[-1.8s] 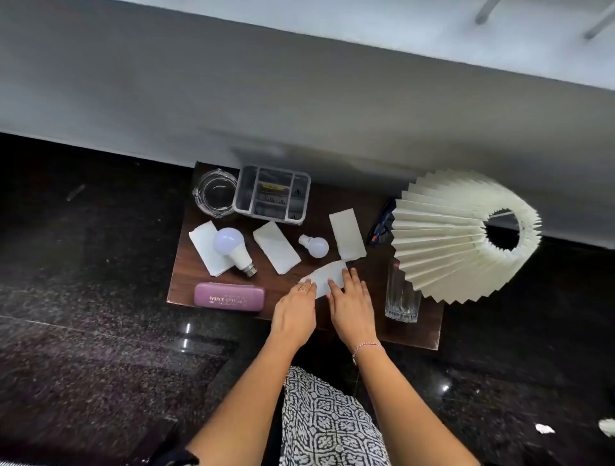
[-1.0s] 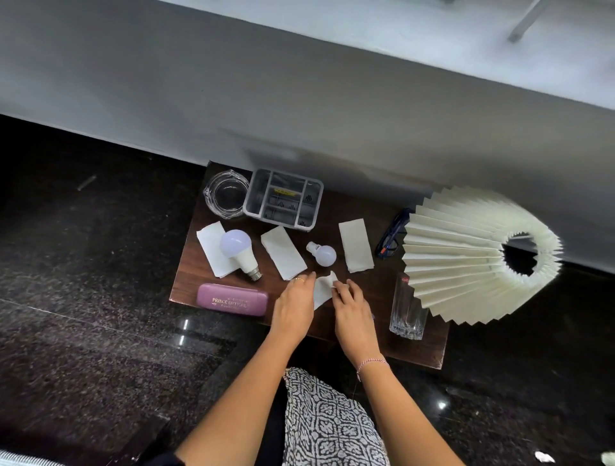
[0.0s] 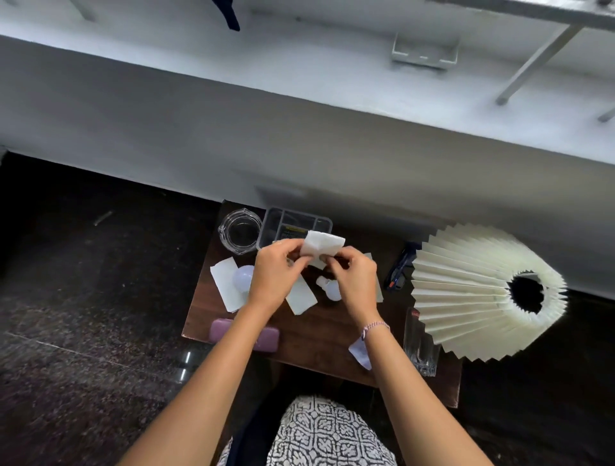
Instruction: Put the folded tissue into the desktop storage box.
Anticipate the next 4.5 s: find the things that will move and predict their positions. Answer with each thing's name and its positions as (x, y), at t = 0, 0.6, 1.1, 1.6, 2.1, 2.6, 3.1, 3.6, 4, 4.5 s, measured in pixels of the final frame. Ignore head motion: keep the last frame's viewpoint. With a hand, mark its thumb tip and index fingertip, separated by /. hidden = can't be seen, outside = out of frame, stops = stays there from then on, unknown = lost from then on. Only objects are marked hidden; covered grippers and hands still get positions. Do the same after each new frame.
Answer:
folded white tissue: (322, 246) (301, 212) (299, 214) (296, 222) stops
folded white tissue: (300, 294) (300, 294) (300, 294) (300, 294) (300, 294) (292, 281) (289, 282) (288, 282) (289, 259) (291, 245)
left hand: (309, 258)/(309, 243) (284, 218)/(287, 209) (283, 221)/(285, 214) (280, 230)/(280, 216) (287, 281)/(288, 280) (286, 289)/(292, 287) (286, 293)/(293, 285) (281, 284)/(277, 281) (280, 259)/(281, 255) (279, 240)/(281, 233)
right hand: (325, 257)/(325, 250) (313, 216)/(313, 210) (311, 226)/(310, 216) (313, 234)/(315, 222) (307, 285)/(299, 274) (302, 305)/(298, 287) (302, 306)/(292, 290) (304, 299)/(294, 290) (295, 266)/(298, 257) (300, 248)/(303, 245)

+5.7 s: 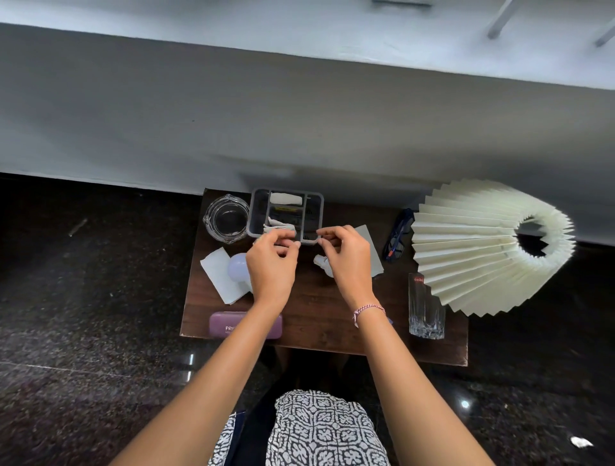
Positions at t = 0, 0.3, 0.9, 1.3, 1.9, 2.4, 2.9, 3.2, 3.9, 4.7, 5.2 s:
folded white tissue: (372, 252) (372, 252) (363, 244) (362, 244) (355, 244) (350, 238) (332, 211) (320, 214) (313, 210) (316, 216) (316, 216)
left hand: (295, 242)/(295, 233) (330, 247)/(331, 243) (351, 247)/(357, 244) (355, 243)/(354, 246) (349, 244)/(341, 232) (345, 236)/(340, 232) (327, 219)/(330, 218) (312, 226)/(317, 202) (310, 229)/(314, 210) (227, 249)/(241, 236) (201, 281)/(207, 275)
right hand: (322, 238)/(320, 231) (352, 239)/(347, 233) (370, 254)/(364, 241) (367, 253)/(367, 236) (369, 250)/(362, 237) (371, 241)/(363, 225) (340, 201)/(323, 211) (343, 191)/(314, 203) (341, 200)/(315, 209) (277, 228)/(268, 232) (197, 278)/(204, 280)

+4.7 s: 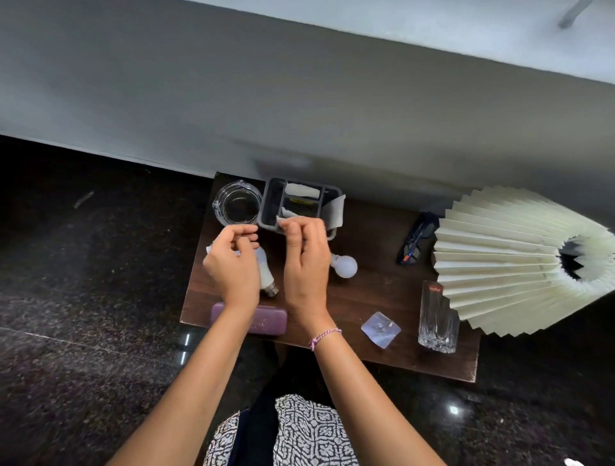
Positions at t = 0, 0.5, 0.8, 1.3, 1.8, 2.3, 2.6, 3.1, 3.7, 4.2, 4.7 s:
folded white tissue: (225, 257) (222, 253) (218, 257) (210, 256) (205, 260) (221, 246) (238, 235) (248, 206) (261, 194) (266, 188) (268, 185)
left hand: (238, 239)/(254, 227) (206, 268)/(213, 263) unknown
right hand: (295, 222)/(284, 225) (203, 266)/(210, 268) (189, 265)/(207, 264) (193, 251)/(191, 264) (210, 248)/(200, 260) (232, 243)/(246, 231) (247, 232)/(252, 209) (287, 195)/(282, 180) (274, 167)/(261, 179) (280, 172)/(263, 180) (280, 168)/(263, 174)

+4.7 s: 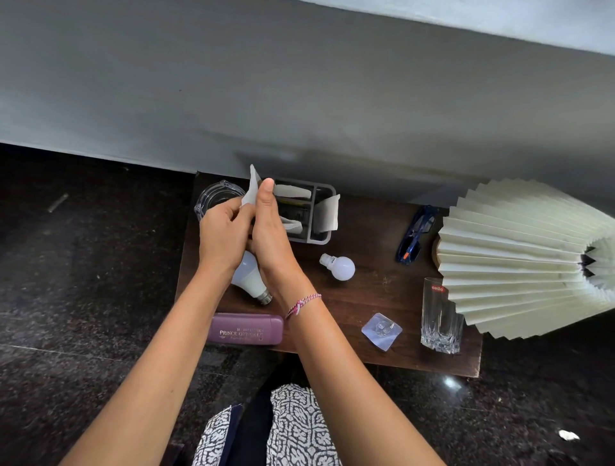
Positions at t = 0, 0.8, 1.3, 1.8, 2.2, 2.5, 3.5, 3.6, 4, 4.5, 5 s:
folded white tissue: (291, 225) (291, 225) (291, 225) (291, 225) (291, 225) (291, 225) (276, 232) (274, 236) (282, 239) stops
folded white tissue: (252, 188) (256, 188) (268, 195) (268, 195) (268, 195) (268, 195) (259, 199) (257, 202) (253, 199) stops
left hand: (252, 194)/(258, 223) (251, 200)/(265, 225) (227, 217)/(242, 214) (264, 252)/(280, 252) (287, 256)/(303, 255) (298, 249)/(314, 250) (255, 201)/(252, 202) (253, 206)/(249, 206) (246, 203)/(237, 200) (277, 253)/(280, 245) (316, 284)/(321, 279)
right hand: (263, 174)/(245, 177) (258, 190)/(245, 197) (277, 209)/(261, 203) (327, 239)/(308, 238) (348, 249)/(330, 245) (357, 251)/(342, 249) (295, 235)/(288, 225) (288, 231)/(290, 225) (306, 205)/(296, 197) (320, 265)/(309, 254) (328, 296)/(323, 283)

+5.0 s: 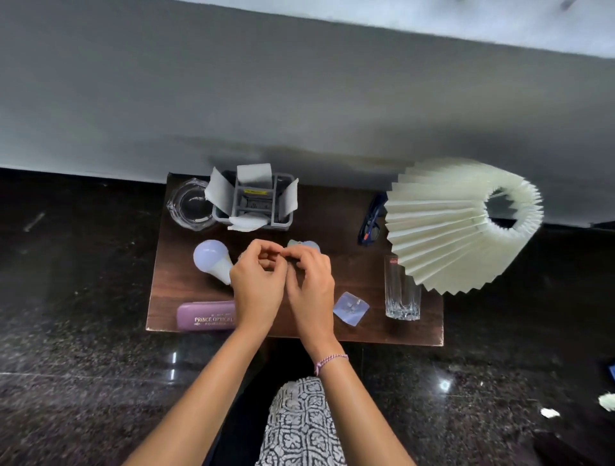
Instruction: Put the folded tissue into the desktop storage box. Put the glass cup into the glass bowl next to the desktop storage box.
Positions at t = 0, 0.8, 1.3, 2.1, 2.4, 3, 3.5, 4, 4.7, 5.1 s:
clear glass cup: (403, 288) (403, 288) (403, 288) (399, 293) (394, 291) (349, 293) (278, 278) (207, 250) (177, 200) (182, 190)
left hand: (277, 256)/(280, 250) (365, 295)/(371, 284) (371, 299)/(368, 282) (377, 304)/(388, 289) (369, 306)/(383, 289) (322, 297)/(333, 292) (240, 248)/(251, 273) (177, 229)/(176, 245) (145, 198)/(135, 202) (155, 183)/(139, 184)
right hand: (288, 265)/(282, 252) (391, 319)/(387, 299) (418, 303)/(425, 290) (413, 290)/(419, 284) (408, 292)/(416, 283) (361, 294)/(368, 282) (284, 277)/(289, 265) (214, 233)/(201, 256) (175, 182)/(180, 191) (181, 176)/(188, 169)

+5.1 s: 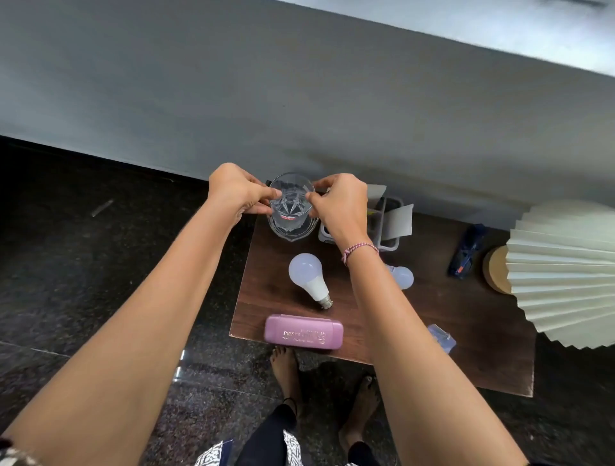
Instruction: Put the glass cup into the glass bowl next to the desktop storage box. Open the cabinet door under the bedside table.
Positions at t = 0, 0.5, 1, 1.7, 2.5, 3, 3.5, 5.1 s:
brown wooden cabinet door: hidden hidden hidden hidden hidden hidden (419, 379) (452, 412)
left hand: (283, 194)/(268, 194) (285, 203)/(271, 200) (285, 203)/(271, 203) (270, 268)/(268, 264) (368, 392)/(373, 391) (365, 376)/(374, 383) (359, 378)/(362, 398) unknown
right hand: (309, 190)/(313, 184) (310, 196)/(315, 193) (309, 199)/(315, 197) (368, 277)/(356, 267) (414, 397)/(402, 388) (383, 384)/(379, 372) (385, 379)/(369, 384) (369, 434)/(374, 412)

